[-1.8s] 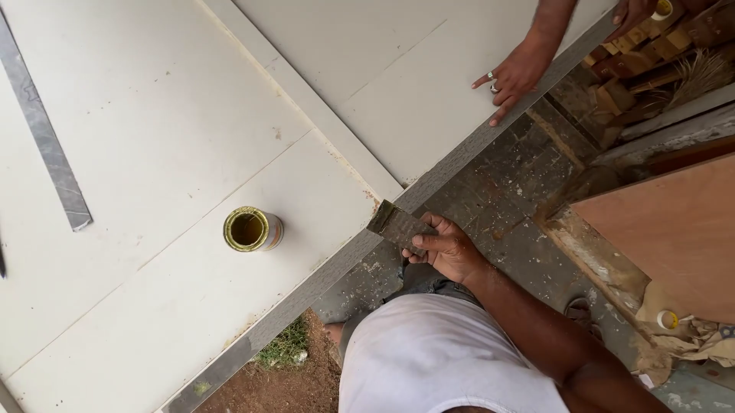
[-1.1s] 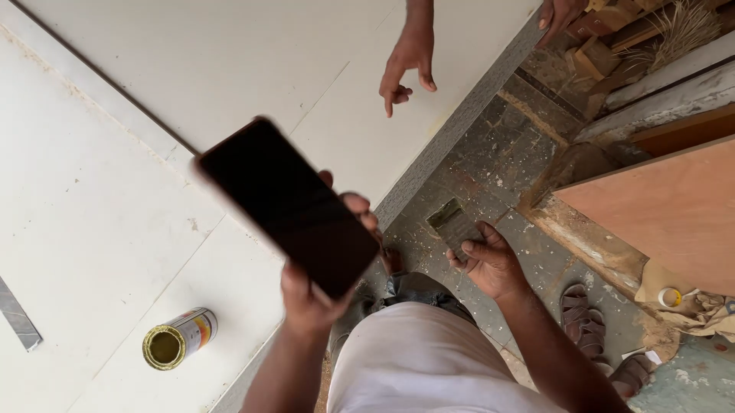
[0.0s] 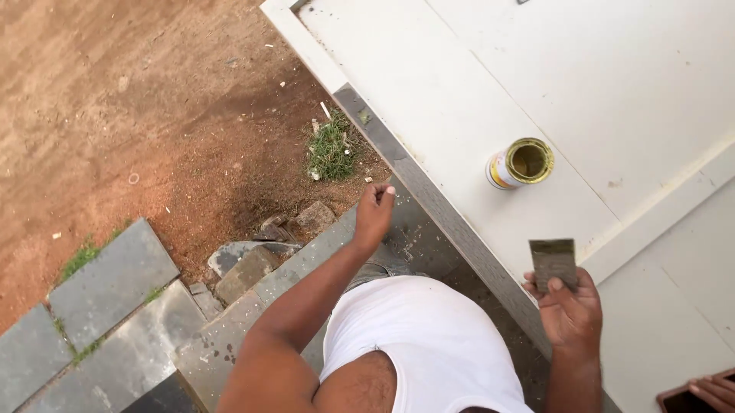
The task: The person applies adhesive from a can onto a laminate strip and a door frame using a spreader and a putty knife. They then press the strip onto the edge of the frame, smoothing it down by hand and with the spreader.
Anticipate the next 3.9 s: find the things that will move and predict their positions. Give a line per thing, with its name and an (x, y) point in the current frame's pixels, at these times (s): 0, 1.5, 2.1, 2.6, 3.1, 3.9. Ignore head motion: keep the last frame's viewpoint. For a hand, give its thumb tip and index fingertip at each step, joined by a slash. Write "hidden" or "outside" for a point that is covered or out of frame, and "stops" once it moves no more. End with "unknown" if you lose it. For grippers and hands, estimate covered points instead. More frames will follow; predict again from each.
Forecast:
small laminate glue spreader: (554, 265) (378, 133) (386, 143) (402, 130) (404, 116) (363, 85)
long grey laminate strip: (477, 255) (408, 205) (408, 204) (401, 193) (390, 184) (391, 179)
left hand: (404, 195)/(402, 195) (351, 161)/(361, 159) (353, 167)/(367, 165) (347, 151)/(365, 146) (345, 137)/(361, 130) (351, 135)/(363, 118)
right hand: (559, 280)/(563, 269) (388, 140)/(387, 137) (398, 150)/(397, 147) (410, 138)/(408, 136) (416, 124)/(419, 112) (390, 94)/(360, 101)

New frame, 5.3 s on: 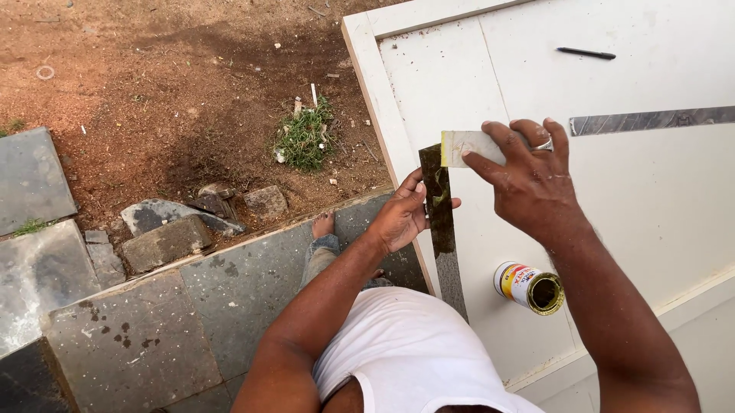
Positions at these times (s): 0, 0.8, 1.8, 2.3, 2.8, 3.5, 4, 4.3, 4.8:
small laminate glue spreader: (477, 148) (483, 140) (473, 167) (484, 177) (455, 191) (453, 217) (482, 230) (459, 238) (460, 199)
long grey laminate strip: (443, 241) (442, 241) (447, 235) (447, 235) (446, 232) (446, 244) (445, 226) (440, 205) (448, 227)
left hand: (421, 184)/(434, 168) (423, 183)/(435, 166) (415, 175)/(429, 165) (407, 169)/(432, 166) (403, 167)/(436, 166) (403, 165)/(432, 165) (406, 169)/(437, 172) (408, 176)/(435, 181) (401, 178)/(438, 176)
right hand: (503, 165)/(474, 160) (514, 155)/(479, 158) (487, 193)/(478, 171) (502, 183)/(504, 178) (490, 205)/(467, 199) (489, 231)/(459, 223) (494, 246)/(484, 231) (484, 258)/(465, 237) (494, 219)/(468, 199)

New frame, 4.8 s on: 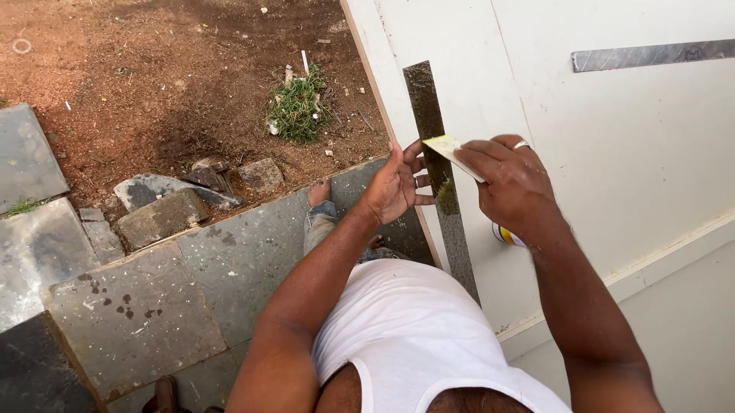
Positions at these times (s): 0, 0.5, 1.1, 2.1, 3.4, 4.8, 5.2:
small laminate glue spreader: (452, 156) (446, 201) (462, 193) (474, 236) (478, 209) (479, 221) (480, 255)
long grey laminate strip: (443, 189) (435, 174) (449, 201) (455, 214) (457, 205) (465, 205) (465, 219)
left hand: (391, 140)/(431, 138) (391, 140)/(436, 141) (397, 147)/(432, 149) (411, 168)/(446, 166) (410, 177)/(441, 177) (439, 187)/(433, 174) (434, 182)/(431, 170)
right hand: (489, 175)/(461, 155) (483, 215)/(454, 205) (484, 207)/(469, 188) (507, 248)/(477, 234) (511, 228)/(485, 212) (513, 243)/(488, 224) (508, 273)/(483, 256)

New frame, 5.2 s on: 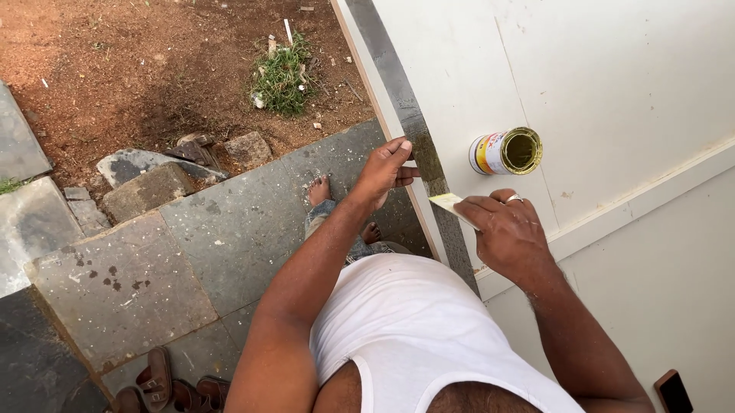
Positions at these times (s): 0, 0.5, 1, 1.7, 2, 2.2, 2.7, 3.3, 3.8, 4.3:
small laminate glue spreader: (454, 208) (439, 201) (452, 191) (462, 179) (454, 193) (448, 219) (479, 192) (461, 185) (472, 186) (451, 179)
long grey laminate strip: (426, 158) (426, 159) (425, 157) (428, 165) (429, 161) (429, 168) (439, 173) stops
left hand: (407, 146)/(406, 138) (407, 147)/(407, 141) (412, 154)/(407, 144) (408, 152)/(403, 143) (408, 154)/(404, 145) (402, 148)/(400, 143) (391, 147)/(394, 145) (402, 192)/(394, 126) (420, 198)/(404, 131) (371, 171)/(359, 154)
right hand: (482, 222)/(457, 208) (466, 226)/(443, 204) (489, 202)/(460, 194) (498, 183)/(468, 182) (477, 208)/(460, 194) (478, 230)/(453, 214) (494, 205)/(486, 192) (468, 210)/(473, 205) (472, 213)/(477, 206) (456, 196)/(461, 195)

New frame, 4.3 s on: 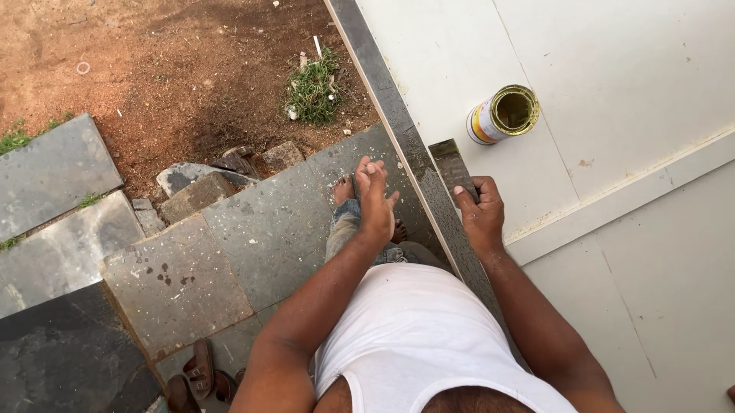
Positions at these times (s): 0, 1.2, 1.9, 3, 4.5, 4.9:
small laminate glue spreader: (454, 171) (445, 189) (449, 181) (504, 110) (545, 140) (542, 97)
long grey laminate strip: (432, 189) (433, 199) (431, 193) (430, 139) (455, 134) (451, 127)
left hand: (371, 167)/(365, 154) (423, 199)/(419, 184) (423, 200)/(423, 190) (400, 115)/(389, 86) (408, 90)/(429, 87) (400, 85)/(430, 87)
right hand: (460, 187)/(465, 186) (453, 202)/(453, 199) (455, 199)/(456, 197) (522, 113)/(525, 109) (565, 131)/(568, 128) (568, 102)/(578, 94)

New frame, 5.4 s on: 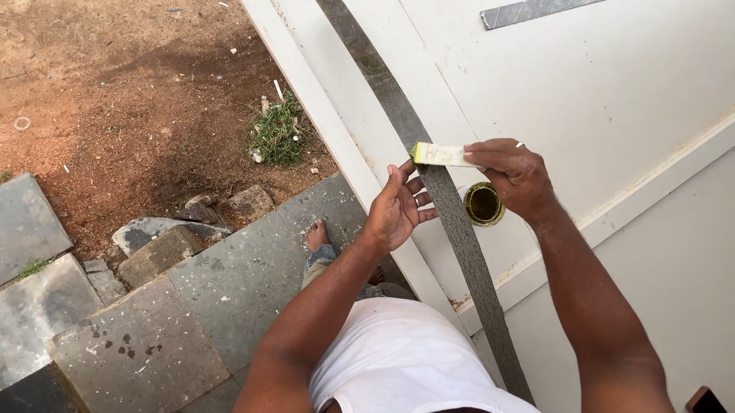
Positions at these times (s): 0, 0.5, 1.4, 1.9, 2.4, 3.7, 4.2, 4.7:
small laminate glue spreader: (448, 155) (467, 182) (470, 270) (505, 272) (502, 272) (511, 283) (520, 254) (449, 134)
long grey laminate strip: (449, 206) (445, 209) (523, 358) (504, 250) (496, 248) (502, 255) (477, 215) (463, 193)
left hand: (390, 165)/(424, 159) (381, 165)/(413, 162) (387, 183)/(405, 190) (455, 192)/(491, 210) (443, 178)/(470, 192) (442, 218)/(445, 208) (398, 141)/(432, 138) (387, 145)/(434, 138)
right hand: (483, 163)/(471, 153) (503, 191)/(486, 187) (482, 282)/(477, 274) (527, 272)/(524, 270) (522, 273)/(518, 274) (533, 284)/(530, 283) (543, 251)/(537, 247) (476, 138)/(468, 127)

